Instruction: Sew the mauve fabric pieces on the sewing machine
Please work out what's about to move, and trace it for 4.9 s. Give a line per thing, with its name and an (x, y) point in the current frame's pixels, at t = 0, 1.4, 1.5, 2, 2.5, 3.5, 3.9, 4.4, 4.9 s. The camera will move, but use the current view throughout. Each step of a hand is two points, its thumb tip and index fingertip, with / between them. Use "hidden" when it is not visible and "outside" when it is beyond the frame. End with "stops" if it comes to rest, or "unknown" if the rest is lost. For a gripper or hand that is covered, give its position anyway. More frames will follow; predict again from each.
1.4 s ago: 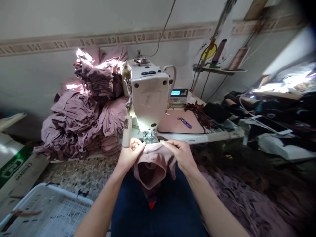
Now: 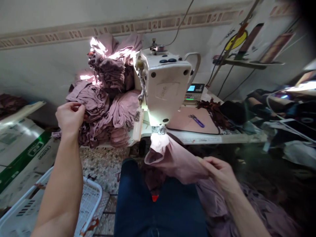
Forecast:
mauve fabric piece: hidden (165, 181) (164, 180) (158, 168) (163, 156) (149, 150) (157, 160) (166, 187) (163, 166)
right hand: (200, 160)/(202, 165) (164, 169)/(165, 176) (166, 166)/(166, 172) (170, 152)/(171, 160) (172, 135)/(173, 142) (163, 153)/(158, 158) (167, 153)/(168, 162) (168, 180)/(169, 182) (171, 152)/(171, 159)

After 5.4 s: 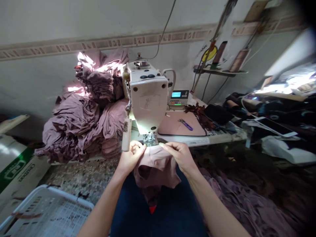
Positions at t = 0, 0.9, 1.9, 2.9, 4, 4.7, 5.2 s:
mauve fabric piece: (156, 168) (149, 162) hidden hidden hidden hidden hidden
mauve fabric piece: hidden hidden hidden (144, 198) (152, 180) (155, 161) (155, 161)
left hand: (146, 146)/(141, 151) (136, 149)/(132, 152) (79, 124)/(77, 126) (142, 174)/(145, 174) (144, 165)/(147, 171) (147, 142)/(141, 144) (144, 141)/(139, 145)
right hand: (161, 145)/(162, 150) (170, 150)/(167, 160) (185, 171)/(185, 175) (141, 191)/(142, 194) (161, 165)/(161, 172) (163, 141)/(164, 148) (165, 143)/(164, 148)

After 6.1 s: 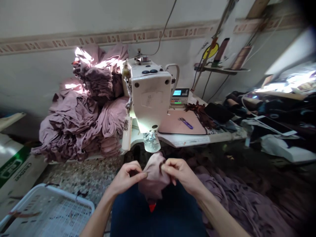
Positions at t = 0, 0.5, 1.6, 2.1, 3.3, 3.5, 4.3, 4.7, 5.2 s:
mauve fabric piece: (154, 177) (155, 190) (156, 163) (154, 161) hidden hidden hidden hidden hidden
mauve fabric piece: hidden hidden hidden hidden (96, 145) (143, 194) (157, 188) (154, 174) (154, 163)
left hand: (146, 171)/(141, 177) (154, 179)/(151, 182) (147, 141)/(142, 142) (145, 138)/(141, 140) (123, 163)/(121, 162) (142, 174)/(144, 175) (153, 173)/(154, 169) (146, 159)/(149, 166) (147, 142)/(141, 144)
right hand: (160, 167)/(164, 175) (160, 175)/(164, 182) (163, 139)/(164, 147) (166, 148)/(169, 157) (182, 172)/(185, 177) (141, 200)/(143, 189) (162, 172)/(164, 179) (162, 158)/(162, 164) (161, 141)/(163, 149)

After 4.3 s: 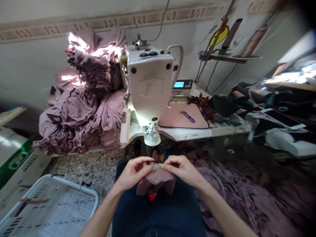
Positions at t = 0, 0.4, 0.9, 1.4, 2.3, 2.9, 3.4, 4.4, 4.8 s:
mauve fabric piece: (156, 180) (153, 167) (154, 156) (154, 152) (158, 171) (158, 184) (154, 166) (156, 151) (163, 158)
left hand: (152, 166)/(154, 162) (145, 152)/(148, 159) (146, 135)/(141, 137) (145, 132)/(142, 135) (148, 166)/(145, 170) (153, 170)/(152, 173) (147, 151)/(150, 156) (147, 130)/(141, 134) (93, 125)/(93, 126)
right hand: (162, 165)/(163, 171) (161, 151)/(161, 158) (161, 134)/(163, 142) (163, 133)/(164, 139) (162, 158)/(165, 167) (160, 170)/(163, 176) (161, 151)/(160, 156) (162, 132)/(163, 138) (178, 154)/(180, 165)

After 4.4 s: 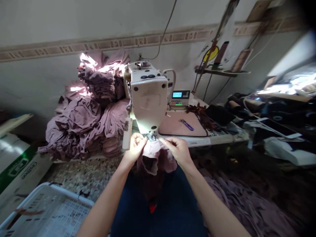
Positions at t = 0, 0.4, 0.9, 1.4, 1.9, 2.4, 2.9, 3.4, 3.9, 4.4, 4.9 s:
mauve fabric piece: (156, 158) (163, 166) (163, 165) hidden hidden hidden hidden hidden hidden hidden hidden
mauve fabric piece: hidden hidden hidden (146, 188) (153, 182) (154, 185) (152, 172) (153, 161) (154, 161) (144, 157) (157, 186)
left hand: (148, 138)/(142, 141) (98, 132)/(98, 133) (83, 120)/(81, 121) (140, 168)/(139, 166) (152, 186)/(148, 193) (150, 174)/(152, 171) (146, 153)/(147, 160) (146, 141)/(142, 142) (144, 141)/(139, 144) (136, 145)/(134, 148) (155, 181)/(152, 178)
right hand: (162, 140)/(163, 145) (177, 162)/(180, 173) (181, 169)/(184, 178) (165, 182)/(166, 182) (154, 189)/(157, 195) (161, 170)/(162, 178) (161, 152)/(162, 159) (161, 140)/(163, 148) (165, 142)/(165, 147) (155, 156)/(148, 159) (162, 183)/(164, 190)

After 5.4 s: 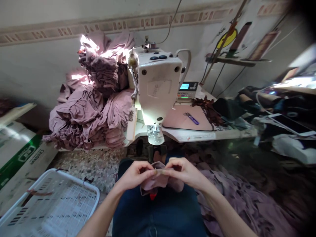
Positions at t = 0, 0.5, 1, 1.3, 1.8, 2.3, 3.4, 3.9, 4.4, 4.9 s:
mauve fabric piece: (160, 179) (156, 170) (159, 157) (160, 152) (158, 157) (164, 157) hidden hidden hidden hidden
mauve fabric piece: hidden hidden hidden hidden hidden hidden (153, 187) (161, 182) (157, 177) (158, 179)
left hand: (155, 172)/(155, 176) (150, 154)/(154, 159) (151, 137)/(145, 138) (153, 131)/(145, 132) (131, 140)/(131, 142) unknown
right hand: (163, 172)/(165, 176) (164, 152)/(163, 158) (165, 136)/(166, 142) (166, 131)/(166, 137) (176, 152)/(176, 161) (183, 160)/(184, 168) (152, 180)/(154, 181) (161, 166)/(163, 173) (163, 169)/(162, 174) (158, 167)/(161, 174)

